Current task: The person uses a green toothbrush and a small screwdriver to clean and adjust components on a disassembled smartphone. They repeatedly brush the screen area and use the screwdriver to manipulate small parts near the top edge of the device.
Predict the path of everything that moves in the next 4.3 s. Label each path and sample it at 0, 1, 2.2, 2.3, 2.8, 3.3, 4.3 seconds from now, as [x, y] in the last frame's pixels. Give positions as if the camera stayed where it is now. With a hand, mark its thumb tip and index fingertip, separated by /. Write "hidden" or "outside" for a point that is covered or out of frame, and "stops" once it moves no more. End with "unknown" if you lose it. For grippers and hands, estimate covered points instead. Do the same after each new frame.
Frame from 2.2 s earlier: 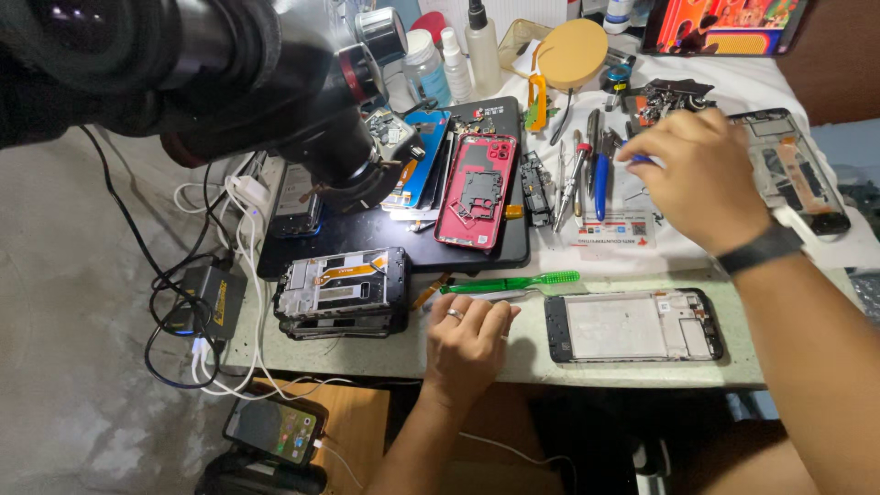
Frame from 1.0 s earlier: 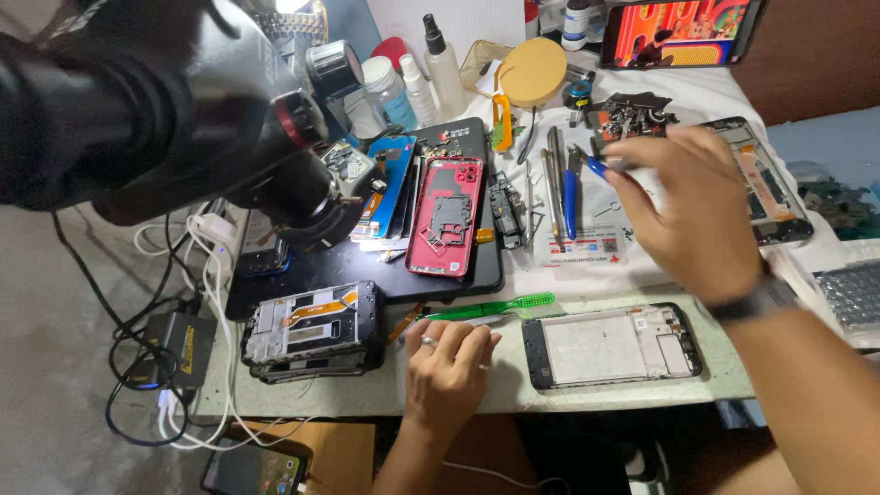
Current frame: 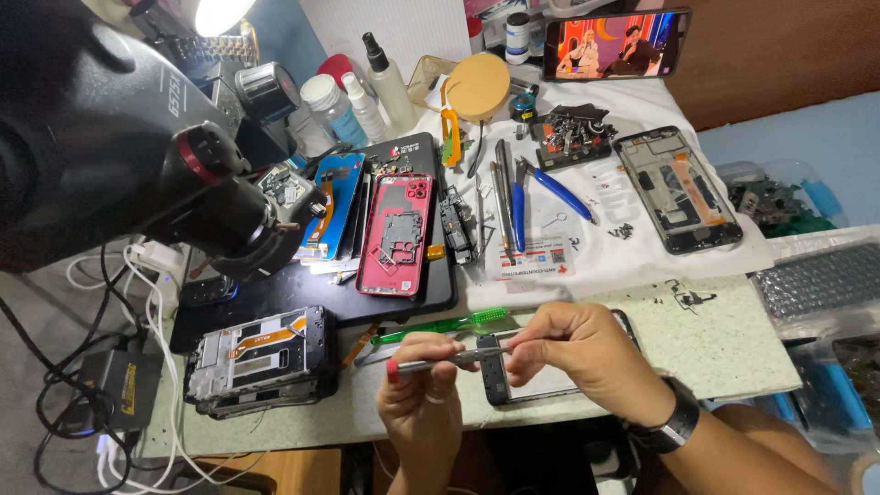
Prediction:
small silver screwdriver with red cap: [451, 359] [414, 348] [453, 353] [433, 336] [438, 306] [448, 310] [447, 314]
left hand: [449, 369]/[442, 349] [419, 349]/[402, 321] [454, 341]/[459, 342] [436, 329]/[440, 326] [435, 309]/[390, 290] [452, 314]/[407, 296] [454, 320]/[405, 299]
right hand: [527, 342]/[523, 343] [579, 242]/[591, 241] [574, 331]/[579, 330] [559, 332]/[564, 329] [539, 306]/[537, 321] [533, 308]/[526, 321] [526, 323]/[522, 331]

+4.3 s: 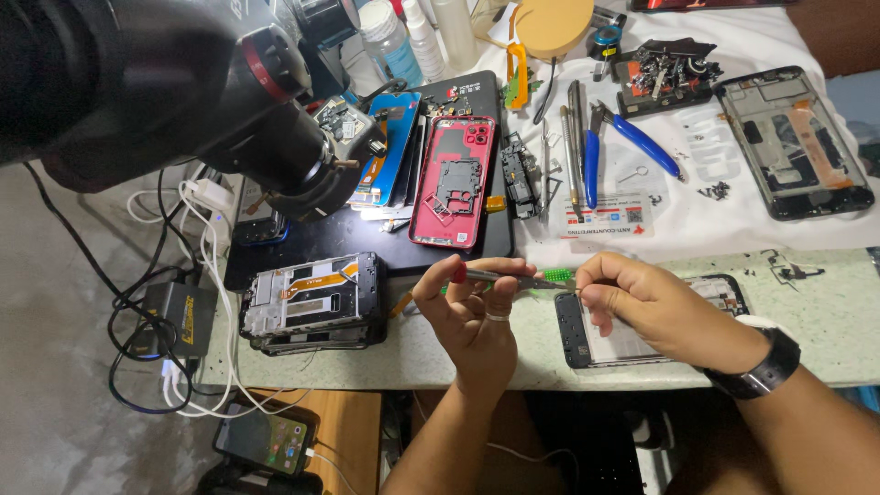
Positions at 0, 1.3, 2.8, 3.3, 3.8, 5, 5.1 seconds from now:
small silver screwdriver with red cap: [506, 278] [518, 284] [521, 277] [521, 280] [526, 276] [549, 283] [550, 284]
left hand: [512, 285]/[461, 259] [523, 292]/[476, 265] [542, 290]/[485, 253] [543, 291]/[485, 254] [544, 285]/[497, 248] [565, 295]/[531, 256] [565, 294]/[531, 255]
right hand: [586, 294]/[580, 303] [579, 296]/[583, 302] [581, 293]/[575, 298] [580, 292]/[572, 298] [597, 296]/[592, 286] [600, 305]/[604, 295] [597, 311]/[599, 298]

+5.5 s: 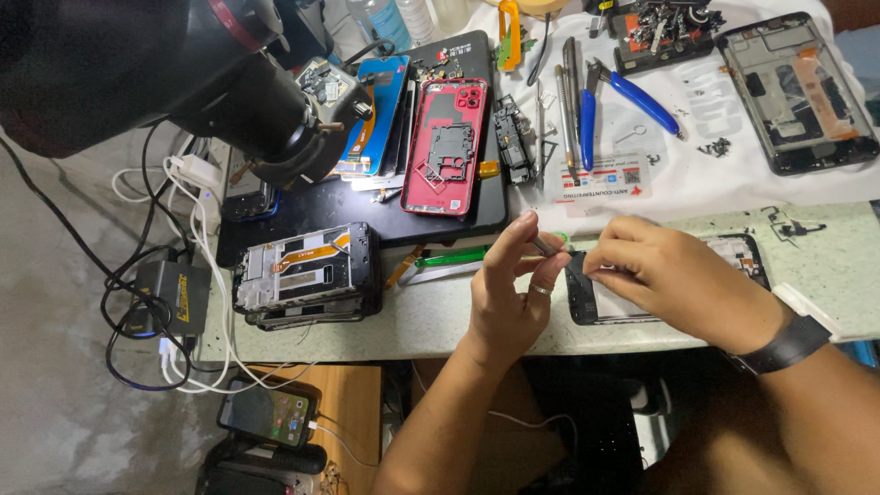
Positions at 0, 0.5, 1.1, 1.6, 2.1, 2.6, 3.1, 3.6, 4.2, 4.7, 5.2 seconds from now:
right hand: [596, 283]/[594, 270] [594, 282]/[593, 269] [599, 278]/[593, 267] [599, 268]/[589, 252] [590, 270]/[592, 256] [605, 277]/[608, 270] [598, 279]/[603, 268] [595, 274]/[592, 264] stops

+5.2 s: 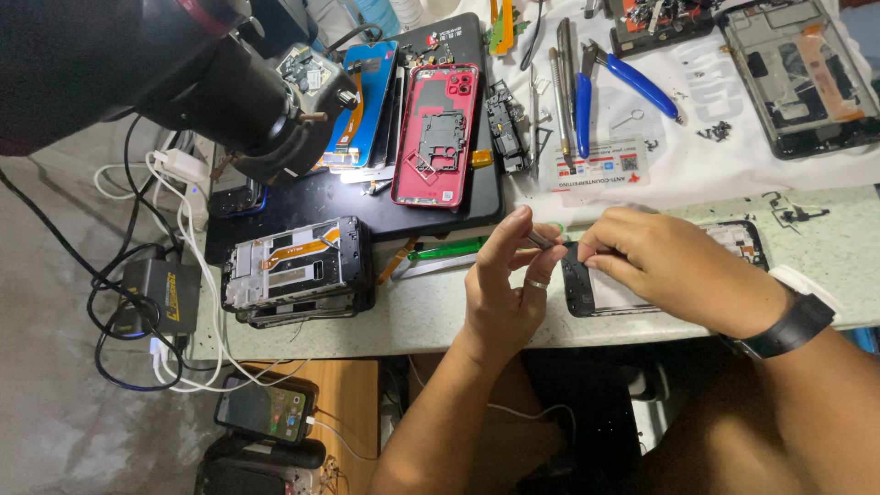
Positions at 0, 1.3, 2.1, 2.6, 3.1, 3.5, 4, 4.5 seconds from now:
small silver screwdriver with red cap: [542, 241] [536, 244] [516, 234] [518, 233] [516, 242] [525, 248] stops
left hand: [558, 251]/[520, 213] [558, 255]/[512, 217] [538, 241]/[482, 207] [544, 244]/[491, 208] [540, 254]/[474, 217] [548, 259]/[487, 229] [551, 261]/[491, 228] [553, 262]/[498, 230]
right hand: [591, 267]/[589, 254] [587, 263]/[588, 255] [585, 261]/[581, 245] [615, 234]/[610, 233] [609, 256]/[606, 226] [602, 262]/[602, 221] stops

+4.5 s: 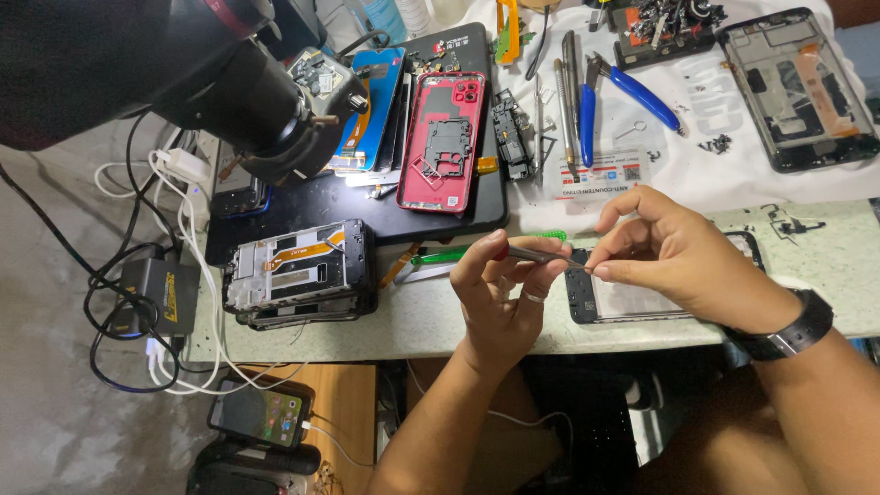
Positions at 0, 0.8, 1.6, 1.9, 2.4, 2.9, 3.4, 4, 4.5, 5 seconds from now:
small silver screwdriver with red cap: [538, 256] [562, 265] [566, 264] [570, 264] [574, 264] hidden hidden hidden hidden hidden
left hand: [558, 269]/[505, 236] [572, 272]/[547, 249] [576, 269]/[554, 250] [577, 270]/[555, 249] [581, 270]/[568, 248] [608, 258]/[615, 222] [611, 266]/[617, 227] [604, 260]/[611, 233] [613, 268]/[622, 243] [608, 273]/[633, 250]
right hand: [605, 270]/[602, 232] [616, 273]/[575, 213] [621, 269]/[578, 208] [625, 269]/[576, 206] [621, 269]/[576, 205] [622, 263]/[586, 212] [621, 276]/[602, 219] [595, 280]/[587, 214] [600, 283]/[586, 226] [599, 272]/[584, 227]

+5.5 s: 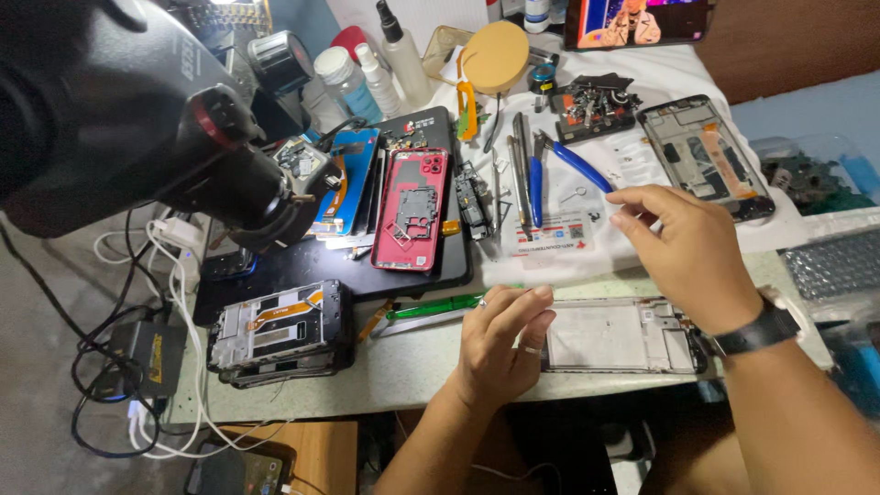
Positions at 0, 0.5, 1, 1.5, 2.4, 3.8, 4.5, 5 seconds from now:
small silver screwdriver with red cap: [540, 305] [517, 305] [512, 307] [484, 304] [502, 321] [500, 324] [498, 321] [485, 314]
left hand: [547, 312]/[539, 291] [526, 308]/[502, 292] [523, 307]/[498, 290] [495, 307]/[457, 286] [512, 324]/[490, 309] [510, 323]/[482, 309] [510, 320]/[481, 304] [496, 318]/[461, 302]
right hand: [613, 225]/[607, 206] [602, 220]/[591, 215] [603, 215]/[605, 207] [547, 316]/[547, 308] [536, 332]/[528, 324] [539, 334]/[535, 323] [550, 344]/[532, 327] [544, 349]/[524, 332]

